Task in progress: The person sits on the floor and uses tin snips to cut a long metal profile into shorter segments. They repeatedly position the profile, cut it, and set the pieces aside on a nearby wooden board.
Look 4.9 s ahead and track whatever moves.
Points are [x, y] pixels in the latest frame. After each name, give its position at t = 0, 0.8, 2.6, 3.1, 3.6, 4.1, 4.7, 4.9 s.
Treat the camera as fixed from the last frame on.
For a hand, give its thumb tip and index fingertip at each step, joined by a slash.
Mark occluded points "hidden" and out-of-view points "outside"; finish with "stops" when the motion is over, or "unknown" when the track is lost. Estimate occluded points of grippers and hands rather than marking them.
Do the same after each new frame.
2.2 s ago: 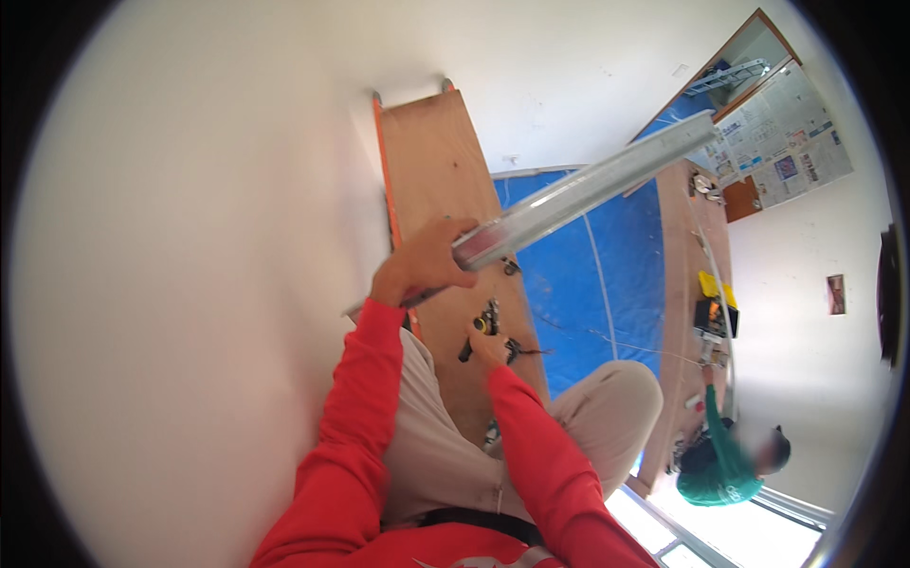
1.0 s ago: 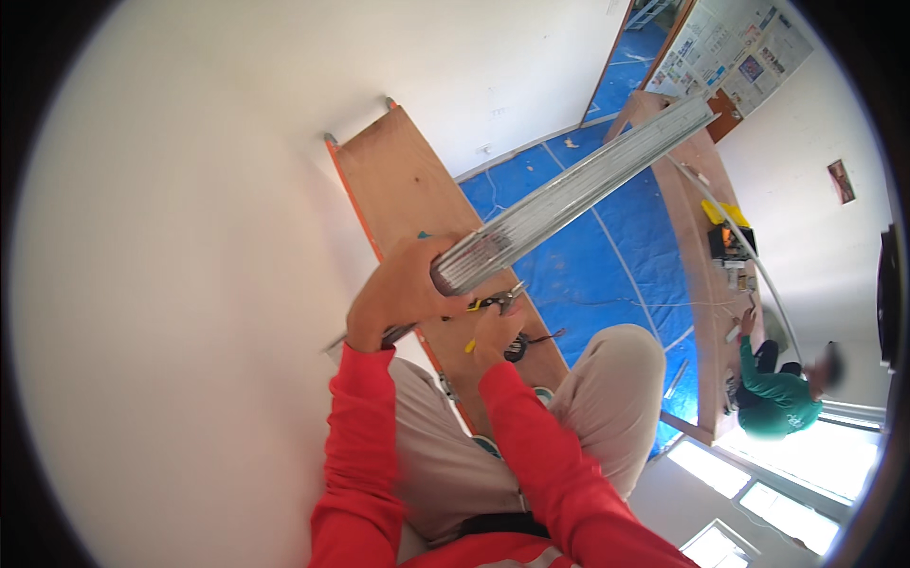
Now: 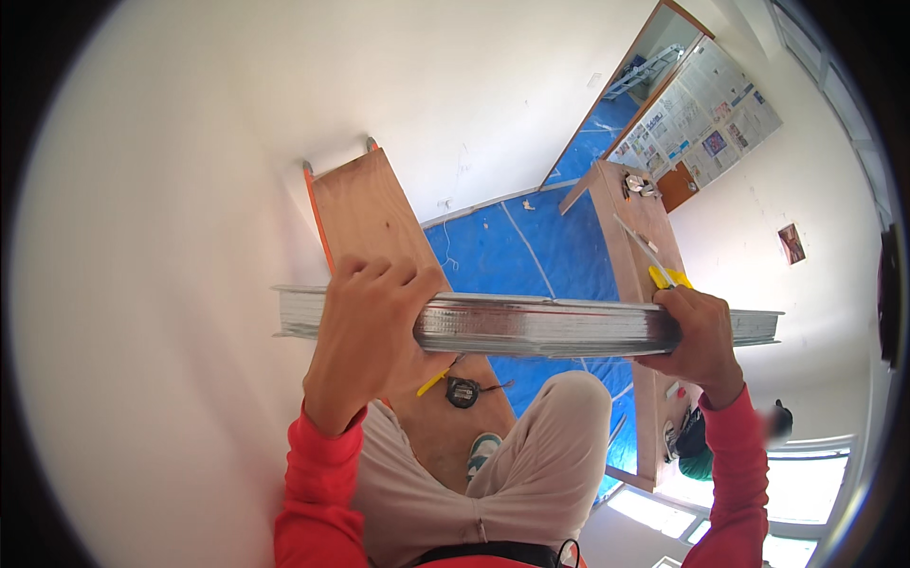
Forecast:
long metal profile: [537, 325] [568, 318] [630, 276] [628, 296] [654, 304] [678, 264] [652, 283] [583, 282]
left hand: [450, 338]/[435, 292] [549, 359]/[553, 295] [549, 325]/[565, 276] [600, 352]/[615, 294] [606, 325]/[609, 276] [648, 311]/[650, 233] [633, 324]/[638, 249] [477, 288]/[484, 249]
right hand: [629, 351]/[657, 312] [554, 344]/[579, 298] [635, 341]/[671, 280] [617, 364]/[653, 270] [621, 357]/[645, 294] [637, 313]/[643, 252] [621, 341]/[640, 248] [657, 334]/[678, 296]

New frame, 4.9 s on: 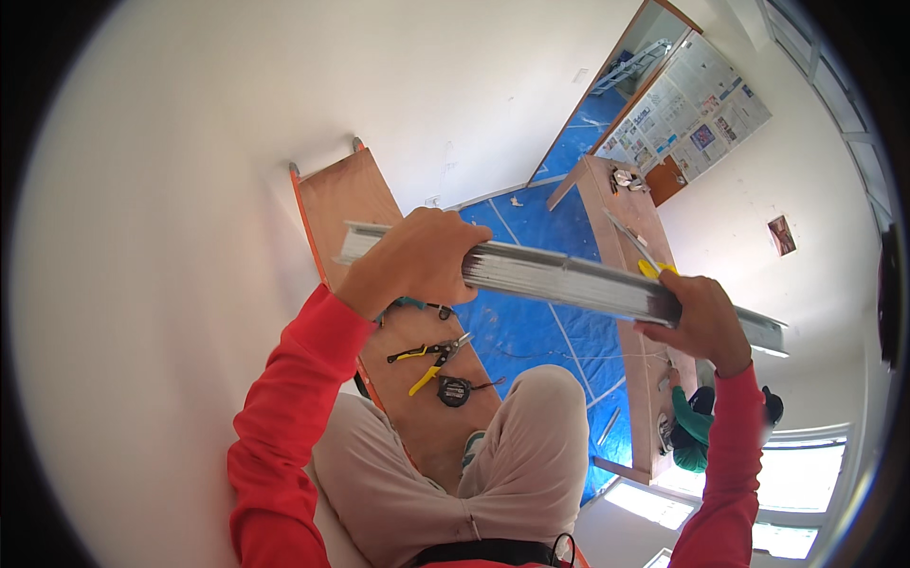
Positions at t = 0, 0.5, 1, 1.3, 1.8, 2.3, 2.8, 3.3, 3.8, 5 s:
long metal profile: [569, 280] [562, 284] [565, 251] [616, 237] [594, 229] [556, 265] [542, 271] [548, 278] [546, 280] [562, 282]
left hand: [462, 288]/[469, 249] [492, 316]/[477, 266] [494, 306]/[479, 267] [584, 314]/[573, 265] [544, 288]/[527, 250] [480, 310]/[470, 262] [456, 301]/[447, 263] [456, 298]/[432, 265] [454, 286]/[431, 255] [419, 304]/[409, 277]
right hand: [644, 330]/[665, 292] [634, 334]/[657, 286] [615, 323]/[638, 271] [607, 317]/[619, 249] [612, 304]/[634, 247] [620, 319]/[643, 279] [623, 317]/[648, 284] [627, 318]/[646, 279] [619, 314]/[639, 274] [561, 309]/[572, 269]

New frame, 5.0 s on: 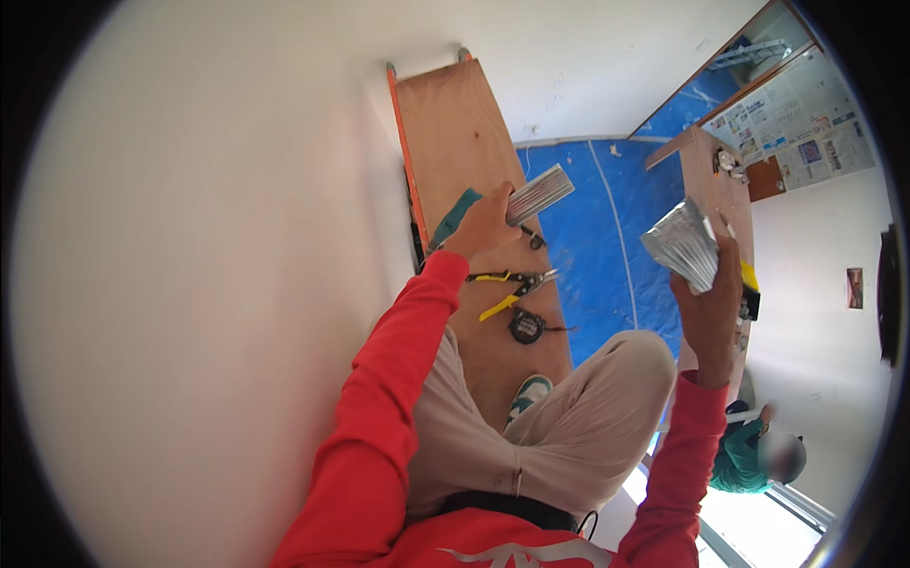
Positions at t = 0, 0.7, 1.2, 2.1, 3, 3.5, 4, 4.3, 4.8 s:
long metal profile: [687, 247] [646, 284] [632, 280] [634, 256] [569, 154] [571, 156] [552, 184] [544, 183] [497, 195]
short metal profile piece: [523, 203] [495, 257] [503, 252] hidden [531, 251] stops
left hand: [517, 227]/[512, 196] [490, 262]/[502, 244] [501, 258]/[506, 240] [539, 220]/[575, 260] [508, 245]/[495, 200] [517, 240]/[502, 184] [509, 252]/[509, 195] [522, 237]/[513, 193] [493, 219]/[475, 185]
right hand: [677, 276]/[701, 237] [642, 303]/[662, 266] [634, 304]/[652, 266] [603, 294]/[593, 278] [552, 199]/[555, 177] [531, 213]/[538, 194] [531, 208]/[534, 200] [515, 217]/[517, 211] [492, 296]/[505, 301]

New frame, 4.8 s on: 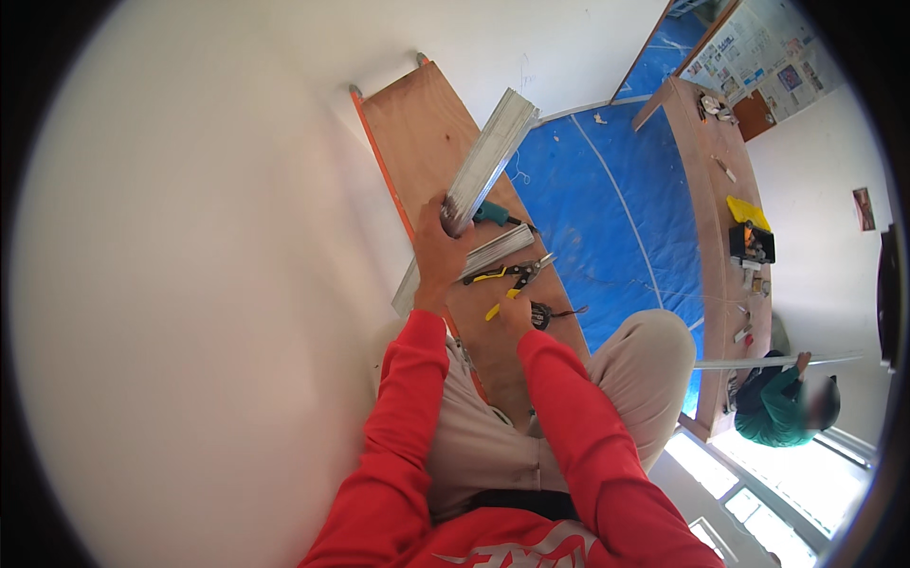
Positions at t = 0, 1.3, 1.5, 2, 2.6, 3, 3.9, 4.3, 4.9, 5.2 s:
long metal profile: [466, 196] [470, 180] [470, 184] [488, 209] [491, 177] [486, 184] [463, 217] [465, 220] [499, 228] [499, 230]
yellow-handled tin snips: [513, 281] [537, 266] [528, 242] [513, 286] [587, 303] [548, 321] [549, 329] [551, 331] [583, 334] [574, 334]
left hand: [468, 221]/[443, 192] [480, 220]/[455, 205] [471, 216]/[458, 203] [492, 225]/[473, 215] [496, 202]/[466, 179] [505, 217]/[473, 163] [496, 231]/[446, 214] [496, 241]/[446, 213] [529, 251]/[483, 217] [534, 254]/[483, 218]
right hand: [496, 292]/[510, 295] [503, 288]/[514, 290] [513, 275]/[522, 268] [562, 353]/[582, 284] [590, 356]/[585, 288] [555, 363]/[574, 302] [561, 363]/[585, 296] [563, 361]/[587, 295] [568, 374]/[609, 305] [565, 375]/[600, 307]

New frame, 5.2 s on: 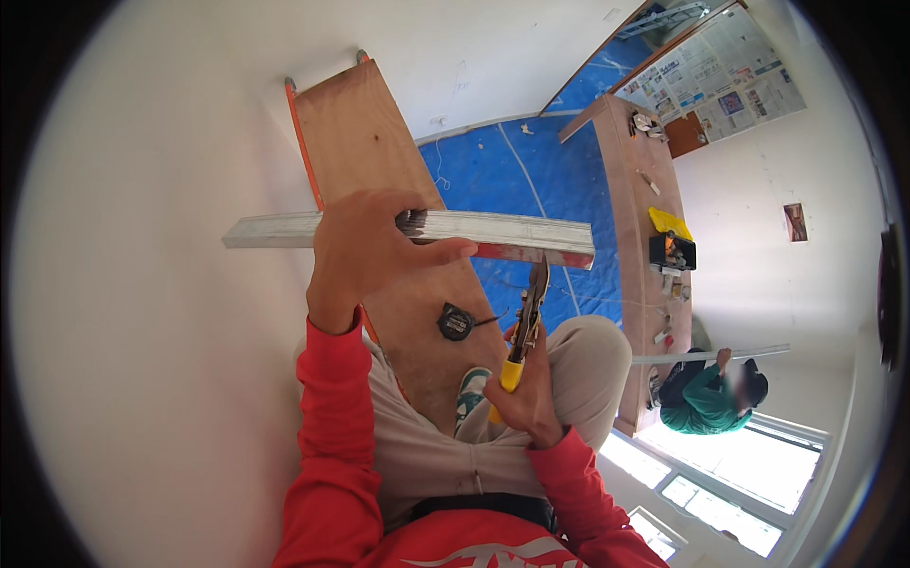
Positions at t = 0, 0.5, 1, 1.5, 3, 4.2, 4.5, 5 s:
long metal profile: [429, 230] [424, 228] [422, 227] [418, 223] [416, 224] [413, 228] [412, 220] [417, 207]
yellow-handled tin snips: [525, 329] [525, 324] [522, 323] [520, 317] [517, 324] [518, 319] [509, 316] [506, 321]
left hand: [465, 255]/[413, 218] [459, 251]/[408, 217] [460, 251]/[407, 215] [456, 246]/[403, 215] [448, 250]/[402, 215] [445, 253]/[401, 222] [437, 248]/[397, 208] [444, 232]/[402, 206]
right hand: [493, 376]/[527, 309] [491, 376]/[525, 307] [490, 374]/[518, 309] [491, 371]/[521, 304] [483, 365]/[501, 335] [480, 371]/[492, 351] [476, 364]/[491, 317] [474, 376]/[488, 327]

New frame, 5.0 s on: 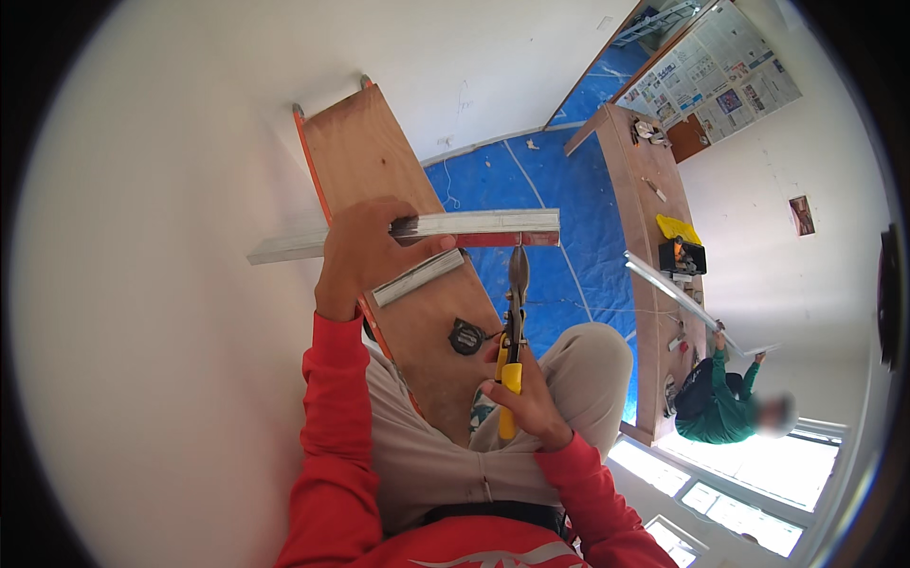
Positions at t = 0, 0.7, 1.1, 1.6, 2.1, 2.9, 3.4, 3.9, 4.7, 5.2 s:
long metal profile: [422, 227] [398, 243] [413, 246] stops
left hand: [449, 250]/[409, 226] [437, 240]/[393, 258] [446, 245]/[401, 260] [461, 244]/[403, 259] [461, 248]/[410, 256] [467, 246]/[403, 262] [465, 251]/[402, 261] [463, 251]/[401, 259] [451, 252]/[413, 254] [457, 243]/[426, 239]
right hand: [484, 388]/[497, 340] [487, 389]/[496, 348] [493, 376]/[509, 337] [491, 372]/[506, 339] [489, 373]/[503, 342] [488, 366]/[502, 347] stops

